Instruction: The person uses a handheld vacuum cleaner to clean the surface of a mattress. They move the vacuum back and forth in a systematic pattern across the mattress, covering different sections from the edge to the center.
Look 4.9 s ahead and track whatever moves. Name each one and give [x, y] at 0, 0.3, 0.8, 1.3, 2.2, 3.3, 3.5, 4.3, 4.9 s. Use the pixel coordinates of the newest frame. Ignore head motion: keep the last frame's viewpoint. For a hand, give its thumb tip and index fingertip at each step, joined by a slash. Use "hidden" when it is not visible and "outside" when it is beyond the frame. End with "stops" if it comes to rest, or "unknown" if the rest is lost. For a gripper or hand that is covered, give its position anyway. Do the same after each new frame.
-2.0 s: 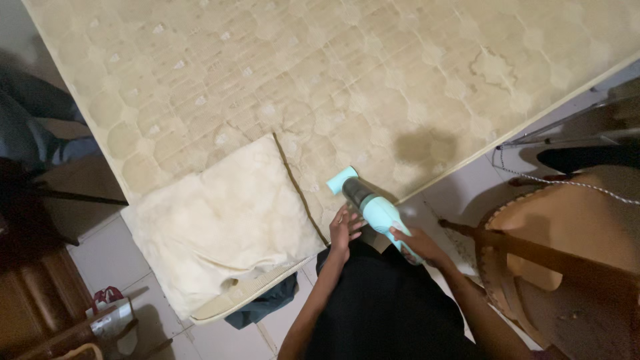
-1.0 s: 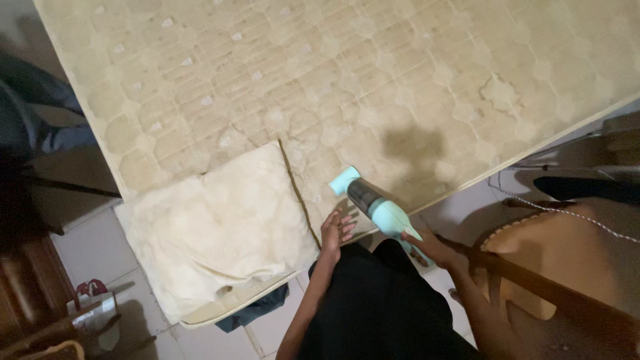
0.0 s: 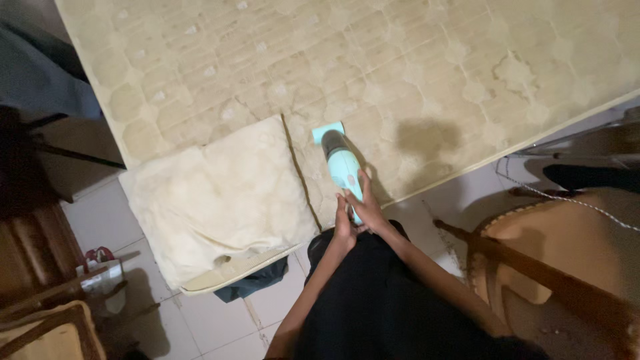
mint green handheld vacuum cleaner: [342, 167] [344, 192] [333, 181] [346, 223] [344, 251] [356, 217] [350, 219] [372, 185] [346, 243]
left hand: [337, 198]/[352, 198] [347, 215]/[363, 218] [331, 211]/[354, 214] [345, 242]/[363, 248] [342, 266]/[350, 278] [319, 214]/[331, 222] [315, 209]/[327, 214] [304, 211]/[318, 215] [308, 215]/[322, 221]
right hand: [346, 189]/[361, 169] [352, 219]/[358, 195] [336, 205]/[344, 182] [349, 249]/[358, 226] [348, 280]/[358, 263] [343, 234]/[362, 224] [337, 236]/[358, 225] [358, 205]/[377, 192] [339, 264]/[356, 249]

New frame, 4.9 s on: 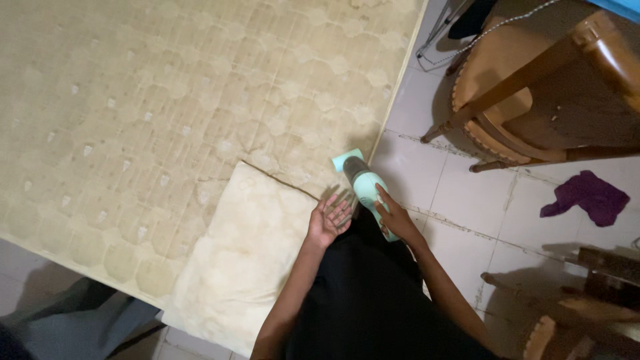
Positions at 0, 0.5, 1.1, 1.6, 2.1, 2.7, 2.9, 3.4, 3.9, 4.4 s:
mint green handheld vacuum cleaner: [366, 187] [360, 182] [332, 168] [360, 181] [376, 175] [389, 217] [393, 240] [398, 268] [387, 272] [379, 252]
left hand: [323, 197]/[338, 194] [325, 200]/[338, 197] [323, 195]/[335, 193] [324, 202]/[334, 200] [327, 197]/[339, 197] [376, 236]/[391, 236] [383, 255]/[401, 257] [391, 274]/[407, 278] [383, 279]/[390, 280] [373, 256]/[377, 261]
right hand: [375, 205]/[377, 185] [364, 196]/[370, 176] [337, 183]/[336, 166] [375, 196]/[374, 179] [385, 192]/[388, 179] [401, 235]/[404, 216] [408, 262]/[408, 241] [411, 294]/[413, 271] [393, 297]/[401, 276] [383, 277]/[396, 257]

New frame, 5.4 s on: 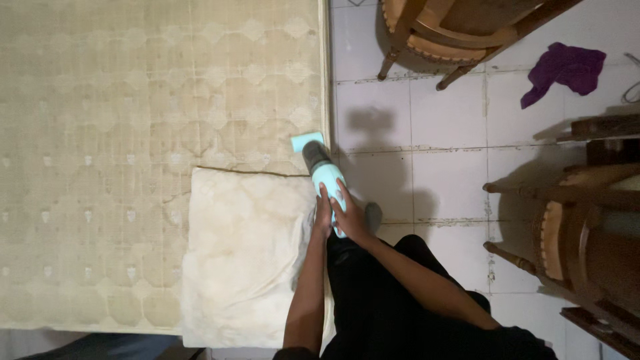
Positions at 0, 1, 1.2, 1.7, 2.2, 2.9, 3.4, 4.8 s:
mint green handheld vacuum cleaner: [326, 178] [318, 166] [303, 150] [294, 131] [293, 131] [306, 131] [312, 108] [330, 59]
left hand: [318, 188]/[329, 192] [315, 175]/[317, 184] [297, 157]/[305, 168] [284, 139]/[301, 146] [286, 137]/[298, 151] [303, 150]/[312, 159] [306, 144]/[309, 144] [343, 95]/[347, 105]
right hand: [332, 197]/[339, 175] [326, 190]/[332, 171] [308, 169]/[317, 149] [292, 150]/[301, 128] [297, 150]/[306, 129] [308, 145]/[318, 130] [309, 122]/[320, 105] [339, 77]/[340, 62]

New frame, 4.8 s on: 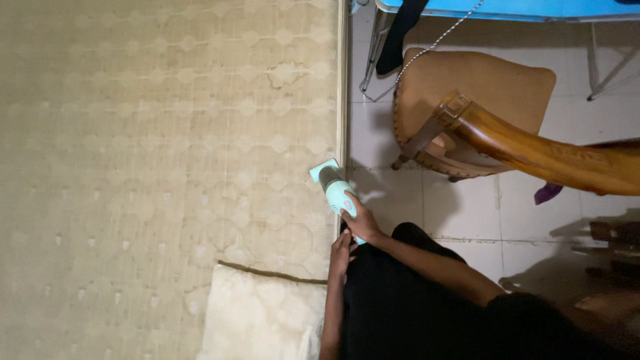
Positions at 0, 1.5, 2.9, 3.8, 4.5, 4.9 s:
mint green handheld vacuum cleaner: [338, 195] [328, 162] [317, 173] [312, 178] [280, 165] [309, 193]
left hand: [347, 232]/[353, 233] [321, 200]/[329, 199] [308, 206]/[314, 206] [302, 231]/[315, 238] [301, 237]/[300, 232] [300, 230]/[304, 226]
right hand: [345, 214]/[348, 196] [333, 174]/[344, 154] [322, 189]/[331, 163] [324, 199]/[325, 170] [291, 180]/[294, 153] [326, 208]/[325, 181]

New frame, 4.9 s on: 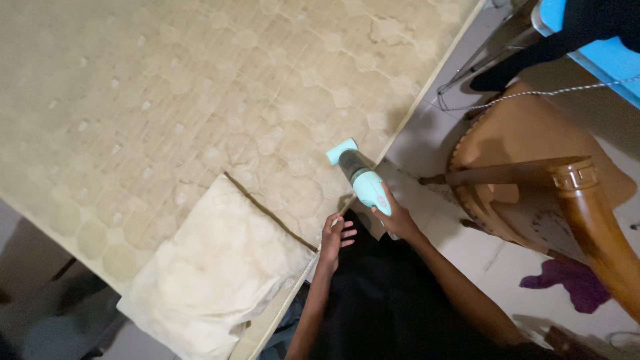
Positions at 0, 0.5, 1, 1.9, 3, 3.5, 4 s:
mint green handheld vacuum cleaner: [365, 186] [342, 136] [357, 170] [322, 122] [321, 118] [351, 177] [343, 165]
left hand: [340, 217]/[343, 213] [334, 217]/[338, 213] [331, 223]/[336, 221] [309, 200]/[316, 205] [316, 166]/[321, 169] [345, 194]/[359, 200] [343, 199]/[358, 199]
right hand: [375, 210]/[385, 183] [347, 157]/[359, 132] [365, 194]/[376, 167] [322, 142]/[340, 119] [325, 140]/[341, 115] [356, 219]/[373, 182] [350, 192]/[360, 168]

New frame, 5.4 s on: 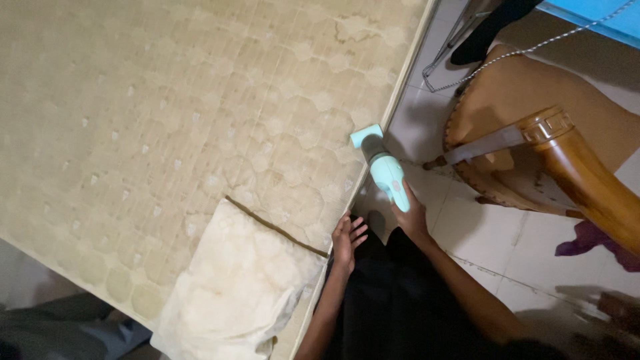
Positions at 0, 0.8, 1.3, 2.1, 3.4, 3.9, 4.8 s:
mint green handheld vacuum cleaner: [384, 169] [375, 185] [371, 156] [372, 165] [347, 170] [343, 144] [338, 134]
left hand: [346, 217]/[349, 211] [372, 225]/[382, 224] [367, 228]/[373, 225] [352, 216]/[360, 216] [354, 172]/[338, 172] [355, 149]/[330, 142] [346, 132]/[336, 124]
right hand: [392, 200]/[405, 176] [376, 220]/[395, 194] [371, 191]/[389, 166] [374, 202]/[393, 173] [360, 195]/[366, 180] [352, 172]/[363, 157] [346, 159]/[360, 147]

